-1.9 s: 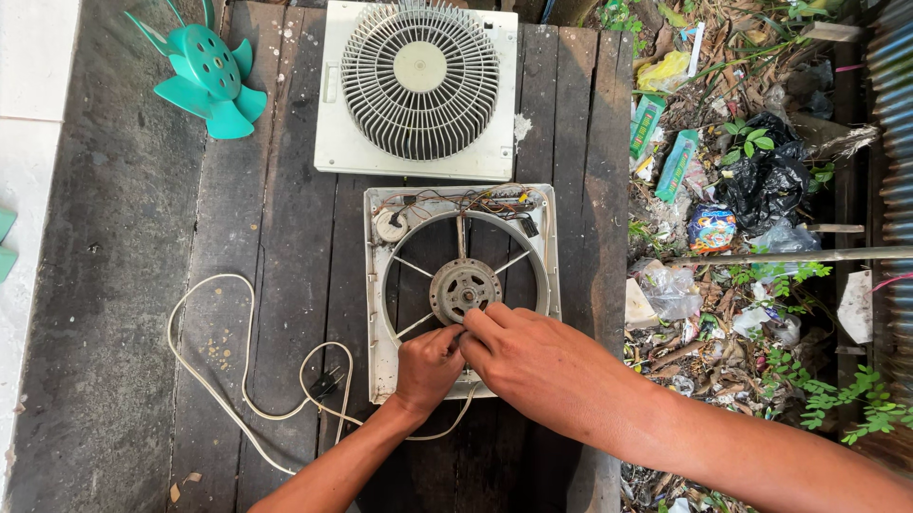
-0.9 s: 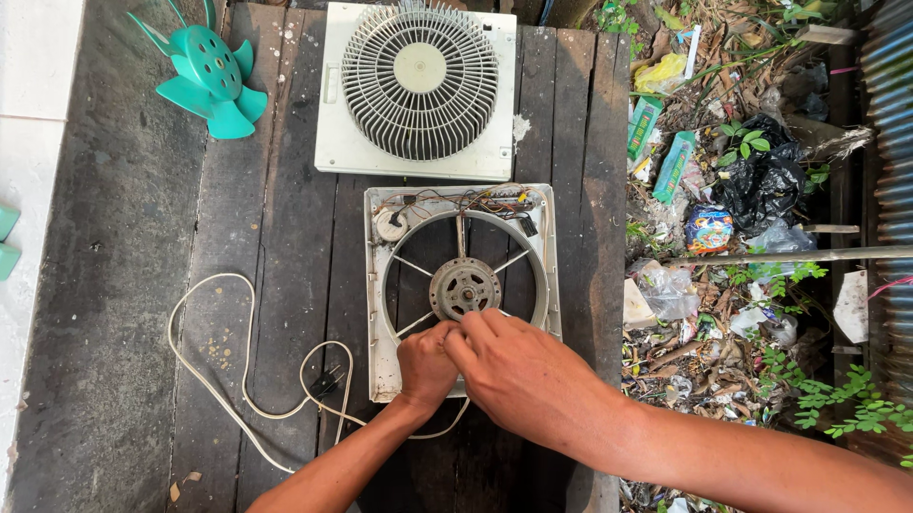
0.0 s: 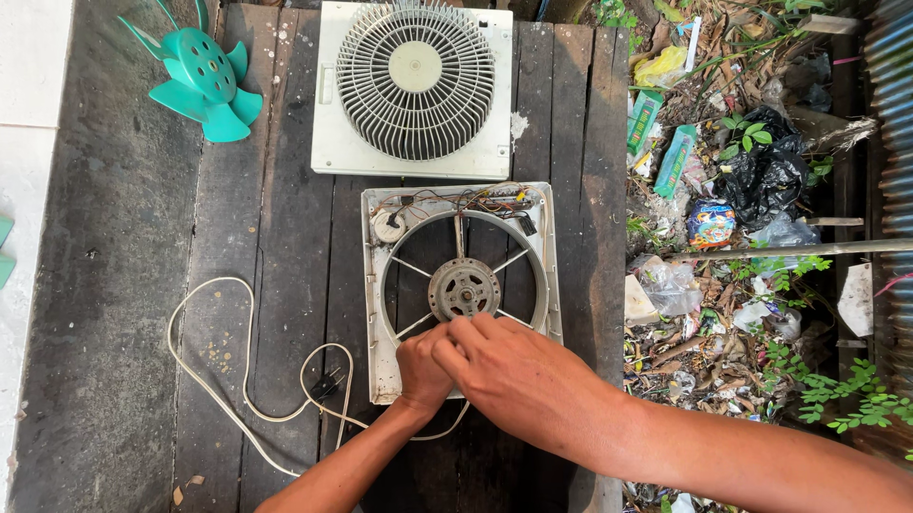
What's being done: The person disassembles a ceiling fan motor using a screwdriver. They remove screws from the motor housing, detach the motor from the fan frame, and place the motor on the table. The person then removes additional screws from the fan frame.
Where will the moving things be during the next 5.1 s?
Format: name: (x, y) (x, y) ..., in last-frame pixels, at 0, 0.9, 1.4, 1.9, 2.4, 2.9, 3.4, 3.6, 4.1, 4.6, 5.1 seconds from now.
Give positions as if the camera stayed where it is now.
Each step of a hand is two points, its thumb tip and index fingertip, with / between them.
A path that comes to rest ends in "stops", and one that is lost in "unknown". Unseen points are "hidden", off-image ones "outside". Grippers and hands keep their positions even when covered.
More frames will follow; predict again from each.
yellow and black screwdriver: hidden (460, 355) (467, 353) (473, 355) hidden hidden hidden hidden hidden hidden (463, 312)
left hand: (466, 337)/(457, 341) (480, 341)/(458, 336) (467, 331)/(456, 337) (467, 330)/(461, 328) (468, 332)/(461, 330) (469, 328)/(462, 328) (471, 337)/(463, 334) (463, 334)/(459, 330) (474, 344)/(454, 343) (469, 339)/(449, 338) (406, 296)/(403, 287)
right hand: (478, 379)/(460, 353) (461, 382)/(446, 354) (485, 372)/(462, 350) (489, 371)/(475, 344) (481, 376)/(477, 348) (498, 374)/(489, 358) (489, 388)/(462, 362) (491, 381)/(469, 356) (478, 415)/(451, 371) (497, 375)/(471, 341) (482, 342)/(450, 307)

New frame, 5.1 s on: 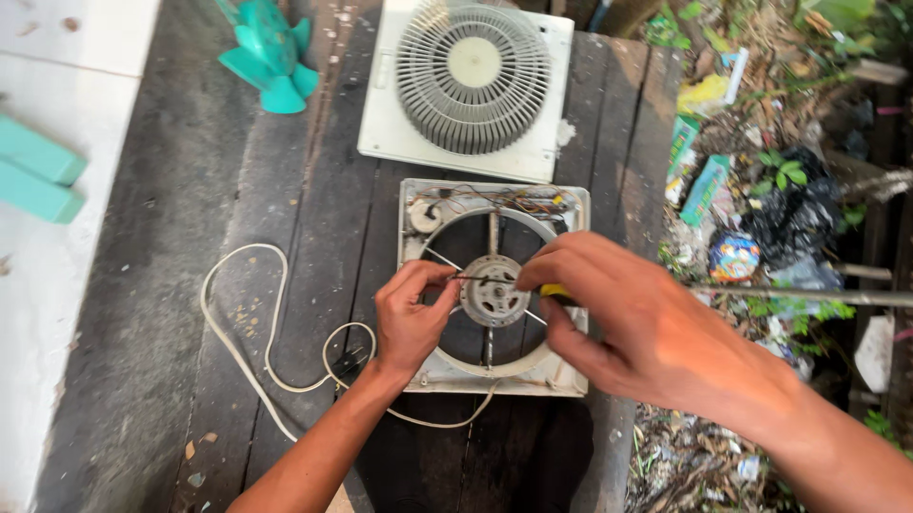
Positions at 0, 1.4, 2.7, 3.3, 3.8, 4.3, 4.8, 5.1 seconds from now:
yellow and black screwdriver: (539, 288) (31, 250) (629, 266) (629, 272) (618, 267) (585, 287) (538, 300) (543, 302)
round gray metal fan motor: (495, 291) (495, 291) (495, 291) (497, 313) (490, 318) stops
square white spoked fan frame with cord: (491, 291) (491, 291) (491, 291) (493, 305) (485, 306) (480, 303) (477, 303) (485, 300)
small metal screw: (456, 278) (18, 288) hidden hidden hidden hidden hidden hidden
left hand: (454, 279)/(453, 270) (39, 291)/(6, 288) (450, 297)/(447, 283) (466, 301)/(461, 306) (473, 284)/(447, 308) (486, 279)/(446, 298) (493, 281)/(459, 282) (472, 284)/(466, 281)
right hand: (552, 318)/(529, 281) (73, 255)/(45, 243) (634, 239)/(641, 211) (619, 251)/(624, 237) (597, 257)/(601, 250) (562, 281)/(572, 283) (518, 305)/(530, 301) (521, 308)/(530, 299)

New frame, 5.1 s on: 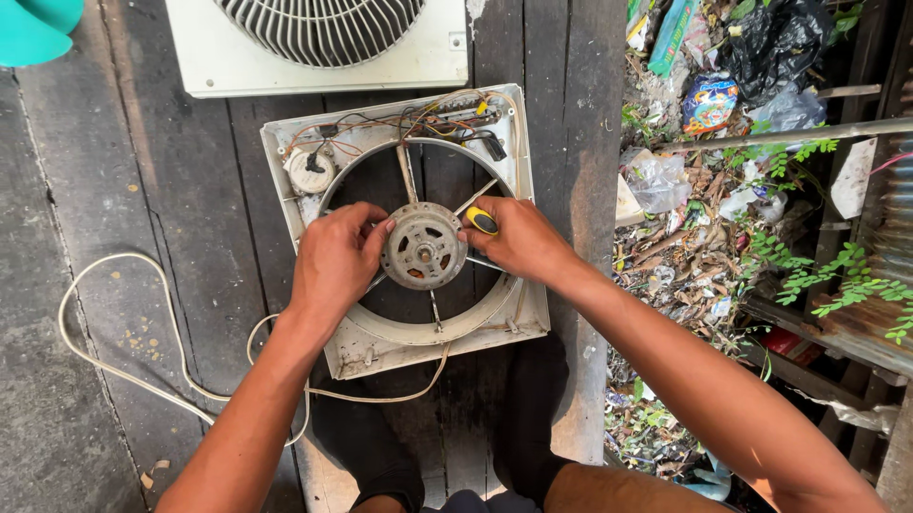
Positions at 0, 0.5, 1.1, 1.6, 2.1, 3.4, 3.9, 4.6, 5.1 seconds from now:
yellow and black screwdriver: (484, 222) (467, 255) (458, 259) (455, 257) (457, 264) (451, 265) (449, 270) (472, 266) (505, 226)
round gray metal fan motor: (424, 247) (431, 250) (432, 251) (431, 255) (433, 254) (429, 252) (428, 256) (438, 256) (447, 242)
square white spoked fan frame with cord: (414, 235) (424, 250) (424, 250) (424, 250) (424, 250) (424, 253) (420, 258) (414, 263) (404, 295)
left hand: (391, 223)/(383, 219) (428, 296)/(415, 218) (426, 301)/(416, 224) (429, 303)/(421, 227) (425, 303)/(422, 224) (398, 294)/(384, 231) (398, 294)/(384, 231) (400, 293)/(383, 233) (421, 308)/(400, 219)
right hand: (459, 235)/(469, 220) (447, 299)/(449, 216) (447, 299)/(447, 216) (444, 301)/(437, 218) (451, 301)/(444, 219) (434, 299)/(447, 225) (436, 299)/(441, 228) (444, 308)/(449, 211) (451, 278)/(477, 192)

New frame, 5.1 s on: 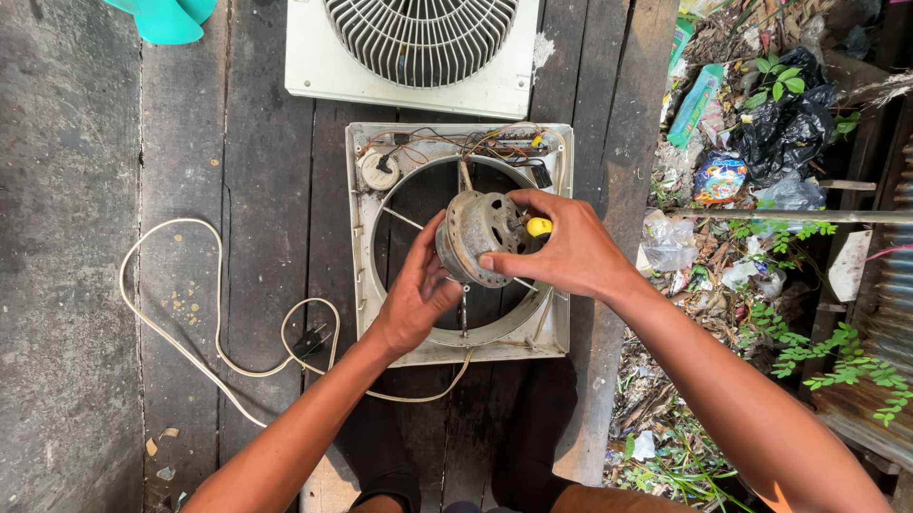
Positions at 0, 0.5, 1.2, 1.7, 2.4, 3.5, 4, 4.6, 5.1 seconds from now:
yellow and black screwdriver: (541, 227) (518, 248) (519, 273) (514, 287) (533, 297) (562, 191) (600, 91) (612, 153) (604, 140)
round gray metal fan motor: (482, 239) (473, 242) (462, 252) (465, 263) (430, 266) (500, 161) (542, 94) (568, 95) (565, 99)
left hand: (460, 287)/(443, 212) (416, 216)/(474, 211) (420, 205)/(469, 217) (429, 214)/(470, 225) (394, 214)/(443, 226) (445, 142)/(515, 158) (490, 99)/(489, 120) (463, 166)/(461, 149) (449, 159)/(462, 148)
right hand: (488, 266)/(516, 197) (469, 282)/(501, 197) (489, 309)/(473, 204) (490, 316)/(468, 218) (485, 325)/(509, 278) (503, 222)/(551, 126) (552, 134)/(582, 69) (599, 80)/(587, 106) (598, 76)/(583, 106)

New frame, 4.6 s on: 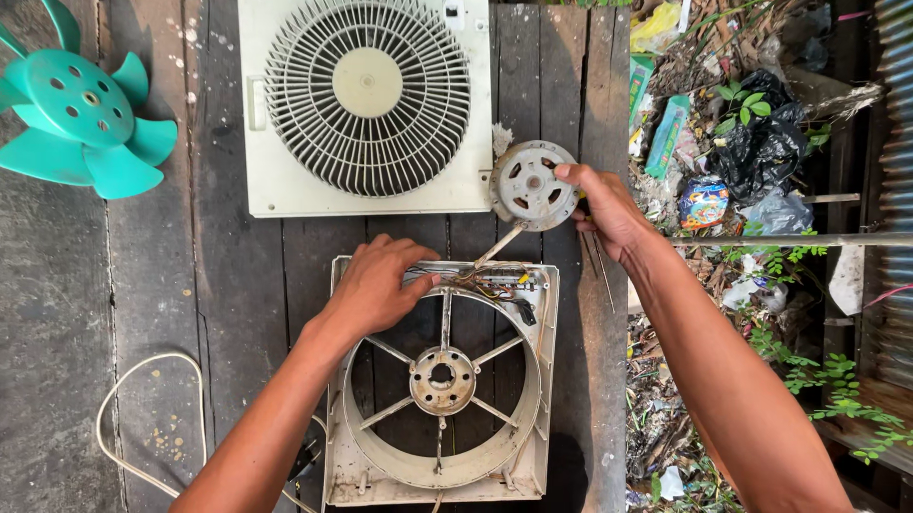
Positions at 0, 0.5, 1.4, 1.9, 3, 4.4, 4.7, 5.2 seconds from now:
yellow and black screwdriver: (591, 239) (581, 224) (623, 255) (578, 154) (594, 160) (542, 135) (590, 148) (688, 295)
round gray metal fan motor: (535, 185) (533, 187) (545, 186) (539, 182) (546, 184) (496, 174) (480, 182) (480, 182)
square white spoked fan frame with cord: (442, 382) (442, 381) (446, 377) (450, 381) (450, 381) (451, 380) (446, 380) (462, 377)
white fan cover with round grille: (368, 100) (368, 100) (368, 100) (375, 93) (335, 89) (267, 239) stops
left hand: (436, 280)/(433, 258) (421, 273)/(433, 259) (434, 272)/(425, 260) (326, 202)/(317, 226) (253, 195)/(261, 197) (370, 358)/(339, 314) (363, 365)/(331, 322) (381, 360)/(351, 315)
right hand: (563, 171)/(558, 191) (563, 164)/(554, 190) (564, 157)/(565, 192) (547, 159)/(570, 191) (553, 167)/(568, 162) (497, 157)/(544, 130) (571, 154)/(591, 149) (664, 252)/(659, 252)

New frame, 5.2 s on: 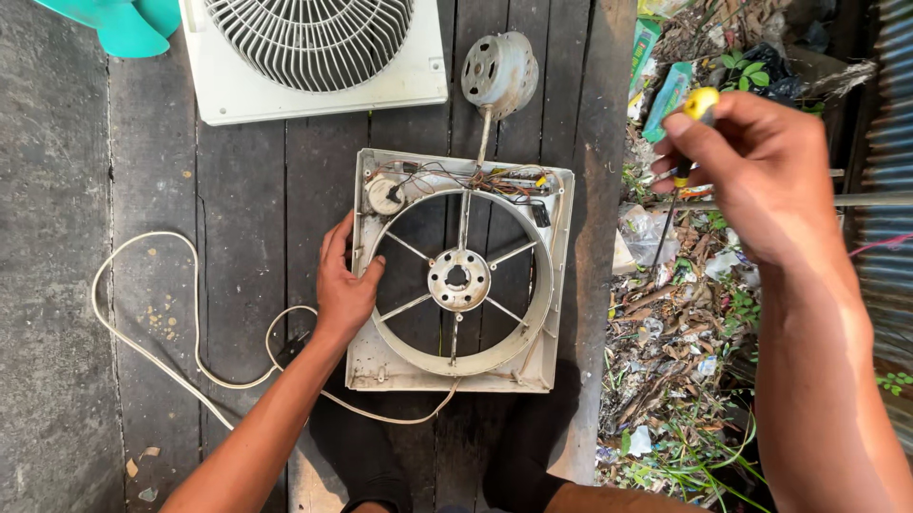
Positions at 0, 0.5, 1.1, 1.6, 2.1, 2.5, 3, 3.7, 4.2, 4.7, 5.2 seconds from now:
yellow and black screwdriver: (685, 168) (609, 156) (377, 189) (359, 197) (359, 198) (357, 203) (354, 207) (350, 215) hidden hidden hidden
left hand: (380, 259)/(356, 210) (349, 234)/(347, 218) (357, 228)/(357, 220) (372, 231)/(370, 219) (372, 228)/(370, 214) (372, 227)/(370, 215) (371, 229)/(369, 214) (364, 227)/(361, 217) (362, 222)/(356, 217) (365, 219)/(360, 213) (371, 224)/(363, 221)
right hand: (669, 124)/(664, 130) (642, 129)/(643, 103) (376, 210)/(374, 172) (353, 218)/(349, 182) (349, 222)/(345, 185) (344, 226)/(341, 189) (344, 233)/(334, 193) (348, 232)/(358, 209) (349, 228)/(329, 217) (353, 216)/(342, 204) (341, 214)/(329, 191)

